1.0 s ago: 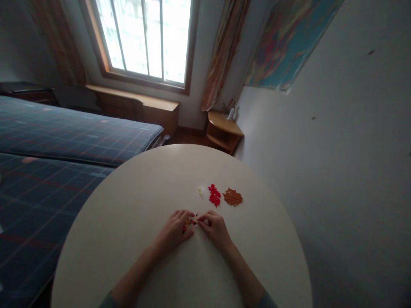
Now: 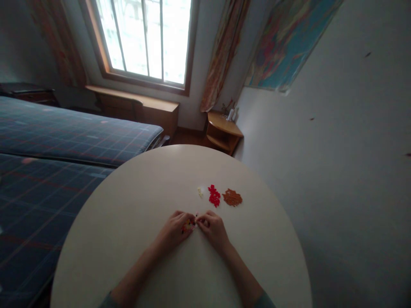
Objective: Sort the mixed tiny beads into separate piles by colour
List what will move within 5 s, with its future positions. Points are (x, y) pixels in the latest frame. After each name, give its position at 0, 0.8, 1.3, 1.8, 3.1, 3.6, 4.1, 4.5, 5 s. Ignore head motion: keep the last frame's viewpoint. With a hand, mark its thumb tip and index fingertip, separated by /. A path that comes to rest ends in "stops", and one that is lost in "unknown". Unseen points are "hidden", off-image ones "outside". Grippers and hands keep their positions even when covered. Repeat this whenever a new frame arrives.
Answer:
tiny pale yellow bead: (196, 221) (203, 200) (202, 200) (200, 199) hidden hidden hidden hidden hidden
tiny pale yellow bead: hidden hidden hidden hidden hidden (192, 228) (202, 211) (203, 202) (201, 204)
left hand: (191, 227)/(195, 222) (190, 227)/(194, 223) (190, 227)/(194, 223) (190, 227)/(194, 224) (179, 214)/(181, 216) (182, 224)/(183, 226) (182, 223)/(182, 226) (182, 221)/(182, 225) (178, 217)/(180, 220)
right hand: (199, 221)/(196, 222) (205, 202)/(204, 202) (204, 203)/(201, 201) (203, 203)/(199, 201) (194, 229)/(193, 227) (194, 228)/(193, 229) (203, 210)/(201, 212) (205, 201)/(204, 203) (204, 207)/(201, 208)

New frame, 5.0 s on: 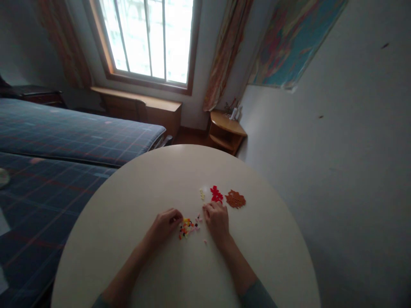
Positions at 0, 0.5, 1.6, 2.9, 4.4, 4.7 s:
left hand: (180, 219)/(181, 222) (178, 217)/(180, 218) (178, 216)/(180, 214) (184, 214)/(183, 212) (182, 214)/(181, 212) (183, 216)/(181, 217)

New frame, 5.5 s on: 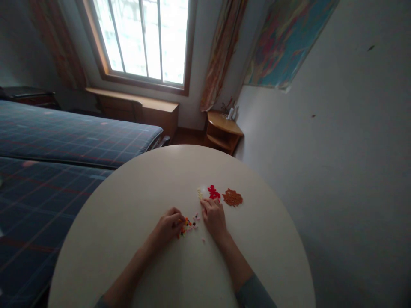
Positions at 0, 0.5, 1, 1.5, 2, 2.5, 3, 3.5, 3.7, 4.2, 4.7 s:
tiny pale yellow bead: hidden hidden hidden hidden (184, 220) (184, 215) (186, 215) (203, 203) (202, 204) (202, 206) (199, 202)
left hand: (184, 222)/(185, 226) (183, 223)/(184, 225) (181, 222)/(184, 225) (180, 220)/(183, 222) (182, 220)/(183, 223) (185, 218)/(181, 217) (184, 218)/(180, 214) (179, 215)/(180, 217) (178, 217)/(180, 218) stops
right hand: (205, 208)/(199, 202) (206, 207)/(201, 202) (206, 207)/(201, 202) (207, 207)/(201, 202) (207, 207)/(201, 202) (187, 216)/(183, 215) (188, 216)/(185, 217) (205, 205)/(203, 204) (205, 206)/(202, 205) (205, 207)/(201, 209) (204, 207)/(199, 203)

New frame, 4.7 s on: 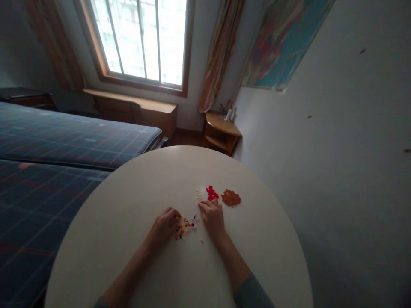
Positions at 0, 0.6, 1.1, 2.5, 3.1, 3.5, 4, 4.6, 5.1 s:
tiny pale yellow bead: hidden hidden hidden (192, 219) (201, 204) (200, 206) (201, 209) (199, 205) (199, 202)
left hand: (178, 219)/(180, 221) (182, 222)/(184, 222) (183, 227)/(186, 222) (183, 227)/(187, 228) (186, 228)/(187, 229) (186, 228)/(187, 229) (186, 228)/(189, 228) (184, 227)/(186, 228) (182, 225)/(185, 225)
right hand: (202, 208)/(197, 204) (203, 207)/(196, 203) (201, 212)/(194, 212) (193, 220)/(193, 218) (203, 204)/(202, 206) (203, 206)/(202, 207) (206, 210)/(202, 213) (206, 209)/(199, 207) (205, 208)/(198, 205)

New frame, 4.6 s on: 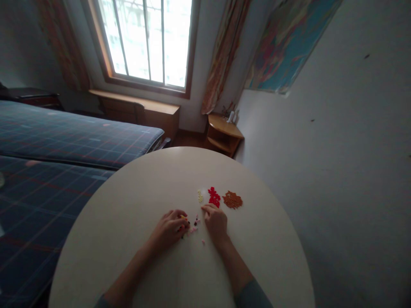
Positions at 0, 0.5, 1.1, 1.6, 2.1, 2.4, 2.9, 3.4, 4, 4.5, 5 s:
tiny pale yellow bead: hidden hidden hidden hidden (191, 225) (191, 226) (195, 216) (202, 208) (204, 209) (203, 204) (202, 202)
left hand: (186, 228)/(188, 228) (184, 226)/(187, 226) (184, 225)/(186, 226) (183, 222)/(186, 224) (179, 218)/(182, 220) (182, 227)/(184, 227) (183, 226)/(183, 228) (183, 224)/(183, 226) (184, 225)/(183, 227) (183, 220)/(182, 222) (183, 221)/(182, 223)
right hand: (207, 211)/(200, 208) (207, 209)/(200, 206) (209, 209)/(201, 202) (208, 211)/(200, 207) (193, 227)/(191, 225) (192, 230)/(190, 226) (195, 215)/(195, 216) (205, 208)/(202, 209) (209, 209)/(203, 211) (207, 209)/(201, 206) (207, 210)/(200, 202)

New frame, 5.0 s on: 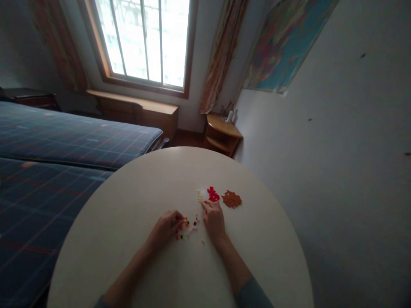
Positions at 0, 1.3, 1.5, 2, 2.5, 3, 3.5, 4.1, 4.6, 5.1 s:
tiny pale yellow bead: (182, 221) (183, 219) (186, 219) (191, 215) (204, 207) (205, 205) (202, 205) stops
left hand: (182, 221)/(182, 223) (181, 220)/(181, 219) (183, 221)/(182, 221) (183, 221)/(182, 221) (182, 222)/(182, 222) (181, 222)/(182, 224) (182, 221)/(182, 224) (182, 222)/(183, 225) (184, 226)/(185, 227) (180, 239)/(186, 231)
right hand: (207, 210)/(199, 201) (187, 221)/(185, 218) (187, 220)/(187, 220) (192, 214)/(192, 216) (206, 207)/(204, 207) (208, 207)/(205, 206) (207, 208)/(201, 208) (206, 208)/(200, 205) stops

